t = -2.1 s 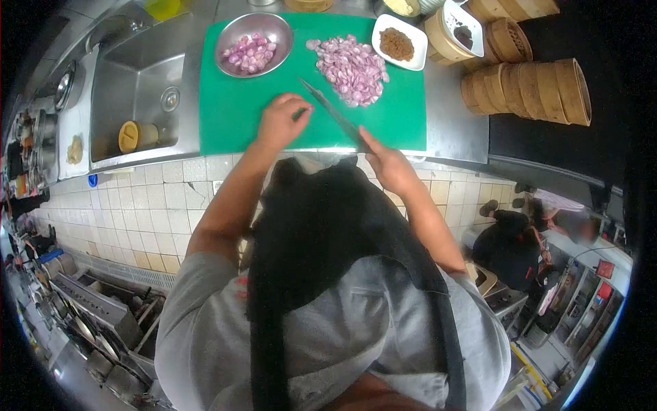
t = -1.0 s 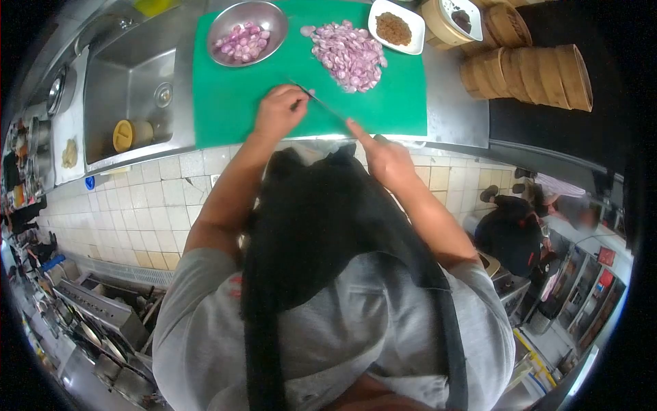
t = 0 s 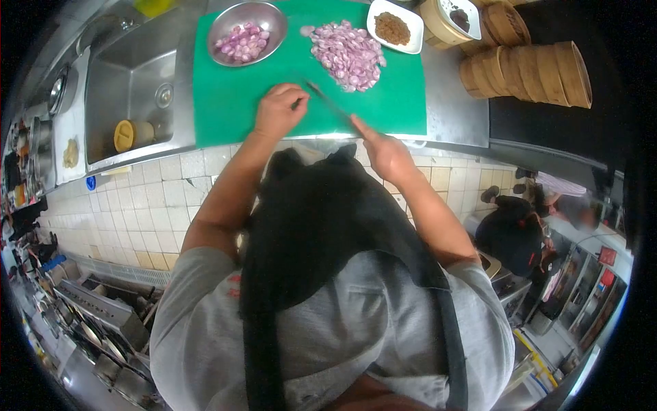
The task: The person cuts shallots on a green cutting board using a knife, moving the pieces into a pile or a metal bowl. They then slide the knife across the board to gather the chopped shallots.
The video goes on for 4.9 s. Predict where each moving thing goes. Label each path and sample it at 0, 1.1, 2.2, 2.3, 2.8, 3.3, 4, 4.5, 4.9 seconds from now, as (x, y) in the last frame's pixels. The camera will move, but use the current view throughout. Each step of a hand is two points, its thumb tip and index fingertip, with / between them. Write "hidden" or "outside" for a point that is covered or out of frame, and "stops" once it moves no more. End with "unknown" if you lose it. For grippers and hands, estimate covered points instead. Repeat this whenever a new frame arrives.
chef's knife: (334, 106) (328, 104) (328, 105) (327, 105) (326, 104) (336, 96) (344, 81) stops
peeled shallot: hidden hidden hidden hidden hidden hidden hidden (268, 28) (301, 91)
left hand: (305, 98)/(305, 96) (307, 98)/(308, 96) (305, 98)/(307, 97) (306, 98)/(306, 97) (305, 98)/(306, 98) (303, 98)/(304, 96) (264, 39)/(261, 31) (273, 30)/(271, 25) (308, 92)/(305, 88)
right hand: (371, 144)/(355, 116) (374, 149)/(353, 119) (377, 153)/(356, 120) (375, 153)/(355, 121) (375, 153)/(355, 120) (372, 141)/(363, 111) (379, 128)/(371, 101) stops

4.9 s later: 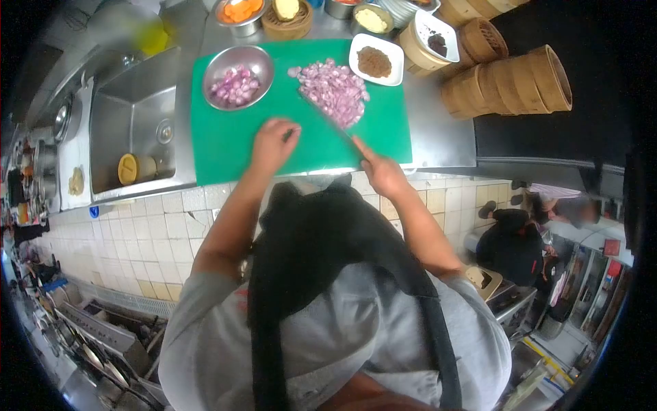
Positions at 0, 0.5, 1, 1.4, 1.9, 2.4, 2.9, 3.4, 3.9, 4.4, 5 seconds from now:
chef's knife: (332, 122) (321, 143) (316, 140) (315, 139) (316, 133) (311, 138) (309, 139) (315, 133) (315, 137) (312, 137) (321, 131)
right hand: (364, 162)/(355, 136) (369, 180)/(345, 156) (361, 176)/(339, 151) (361, 176)/(337, 149) (357, 171)/(339, 146) (354, 176)/(335, 150) (352, 174)/(332, 149) (361, 172)/(342, 146) (361, 177)/(339, 150) (360, 176)/(339, 150) (357, 169)/(342, 143)

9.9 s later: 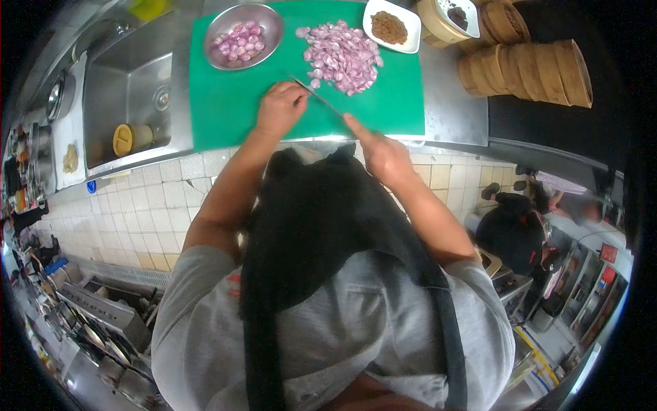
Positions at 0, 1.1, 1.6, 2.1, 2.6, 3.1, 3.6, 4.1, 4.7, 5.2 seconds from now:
chef's knife: (323, 101) (322, 100) (319, 100) (338, 92) (380, 85) (425, 94) (366, 138) (350, 112) (387, 103) (353, 123)
left hand: (304, 95)/(304, 93) (302, 96)/(303, 95) (301, 96)/(302, 96) (288, 102)/(286, 92) (362, 105)/(366, 68) (329, 69)/(325, 46) (256, 39)/(253, 33) (259, 34)/(247, 34) (263, 33)/(256, 29) (283, 101)/(282, 95)
right hand: (371, 145)/(348, 115) (370, 146)/(349, 116) (368, 145)/(345, 116) (379, 135)/(362, 109) (424, 119)/(404, 100) (463, 153)/(463, 129) (402, 165)/(396, 157) (383, 139)/(379, 133) (414, 144)/(412, 137) (383, 154)/(382, 149)

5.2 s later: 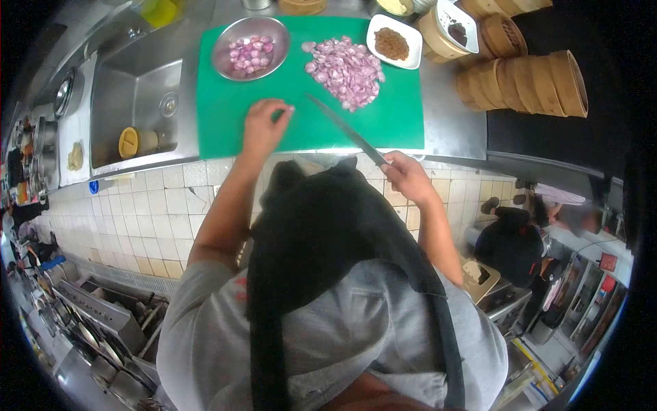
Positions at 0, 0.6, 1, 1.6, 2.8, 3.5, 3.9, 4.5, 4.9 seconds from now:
chef's knife: (354, 137) (337, 123) (333, 125) (328, 122) (331, 114) (325, 115) (323, 116) (325, 113) (319, 114)
peeled shallot: (289, 108) (298, 105) stops
left hand: (288, 113)/(287, 107) (295, 106)/(295, 102) stops
right hand: (383, 167)/(382, 162) (375, 166)/(363, 136) (380, 170)/(357, 140) (374, 162)/(352, 135) (367, 156)/(352, 128) (370, 158)/(351, 130) (368, 160)/(349, 132) (373, 157)/(352, 128) (366, 158)/(346, 130)

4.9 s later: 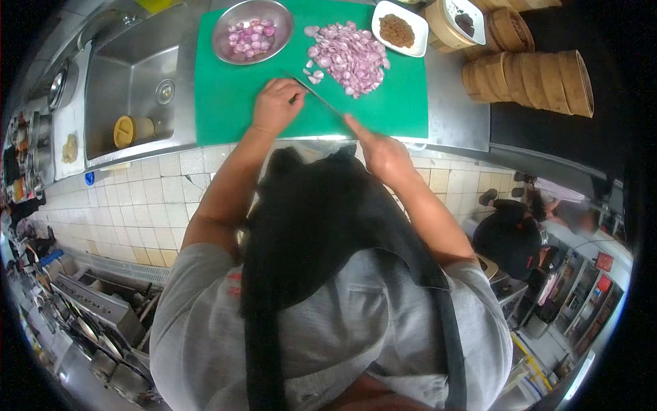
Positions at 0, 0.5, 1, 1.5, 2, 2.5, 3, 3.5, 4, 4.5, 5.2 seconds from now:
chef's knife: (322, 100) (326, 92) (347, 80) (385, 90) (391, 95) (380, 101) (340, 105) (344, 106) (330, 106) (323, 105) (318, 103)
left hand: (300, 92)/(299, 91) (299, 93)/(299, 91) (310, 99)/(311, 85) (351, 85)/(345, 55) (372, 106)/(364, 59) (274, 31)/(274, 21) (271, 30)/(271, 23) (296, 94)/(298, 87) (291, 93)/(294, 89) stops
right hand: (370, 146)/(350, 116) (363, 139)/(352, 113) (386, 128)/(374, 98) (424, 130)/(413, 109) (417, 138)/(412, 121) (411, 149)/(405, 133) (371, 137)/(366, 128) (371, 140)/(373, 139) (386, 154)/(359, 123) (372, 147)/(349, 118) (367, 147)/(345, 118)

